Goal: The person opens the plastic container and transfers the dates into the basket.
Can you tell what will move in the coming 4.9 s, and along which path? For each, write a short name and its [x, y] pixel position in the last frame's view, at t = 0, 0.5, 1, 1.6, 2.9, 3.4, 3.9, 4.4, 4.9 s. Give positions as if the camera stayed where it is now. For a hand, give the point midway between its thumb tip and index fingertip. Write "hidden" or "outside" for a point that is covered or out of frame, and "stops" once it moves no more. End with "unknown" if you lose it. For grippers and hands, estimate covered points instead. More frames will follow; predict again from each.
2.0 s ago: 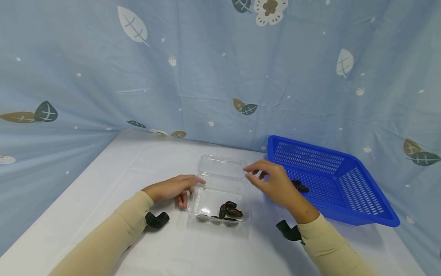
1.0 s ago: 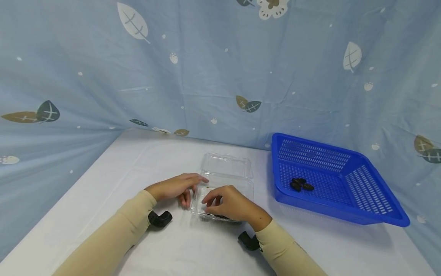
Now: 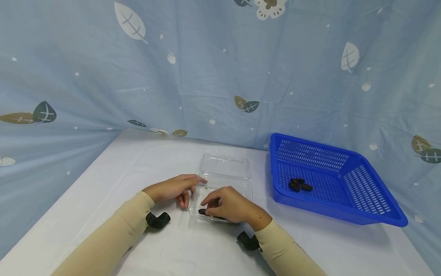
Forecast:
dark brown date: [203, 212] [226, 178] [282, 163] [298, 177] [307, 193] stops
right hand: [201, 212] [228, 179] [284, 164] [299, 178] [252, 179] [225, 198] [222, 206] [224, 206] [222, 209]

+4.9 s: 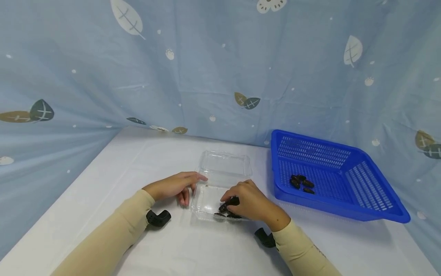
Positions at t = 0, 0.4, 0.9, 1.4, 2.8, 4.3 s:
dark brown date: [224, 207] [224, 202] [240, 176] [295, 162] hidden hidden
right hand: [223, 208] [221, 204] [241, 179] [296, 164] [302, 174] [217, 207]

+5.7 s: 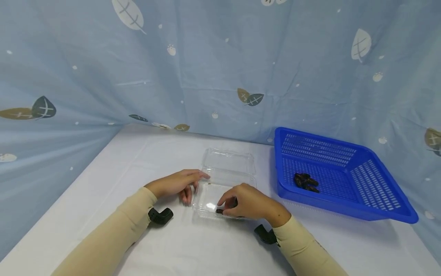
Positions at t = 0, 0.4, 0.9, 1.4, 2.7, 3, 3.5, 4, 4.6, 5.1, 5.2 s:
dark brown date: [220, 212] [222, 203] [260, 173] [296, 169] hidden hidden hidden hidden hidden hidden hidden
right hand: [220, 213] [222, 202] [261, 173] [298, 170] [300, 167] [273, 171] [242, 189] [237, 198] [238, 202] [235, 199] [234, 196]

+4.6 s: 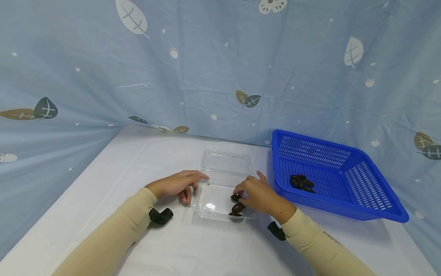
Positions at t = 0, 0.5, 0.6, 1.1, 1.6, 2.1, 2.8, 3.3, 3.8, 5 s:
dark brown date: [236, 198] [233, 195] [233, 192] [272, 163] [294, 166] [293, 177] hidden hidden hidden hidden
right hand: [236, 201] [233, 198] [232, 195] [271, 166] [295, 169] [294, 179] [294, 166] [250, 188] [234, 203] [231, 207]

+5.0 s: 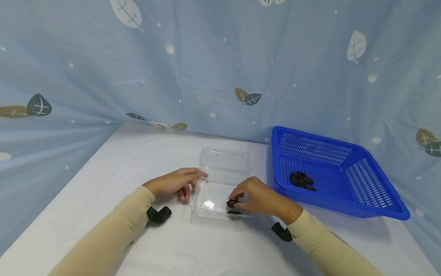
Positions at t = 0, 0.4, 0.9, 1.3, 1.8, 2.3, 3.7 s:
dark brown date: [233, 203] [245, 175] [284, 163] [290, 167] [289, 176] [286, 180] [286, 180]
right hand: [230, 206] [244, 179] [284, 167] [291, 170] [289, 176] [291, 168] [231, 217]

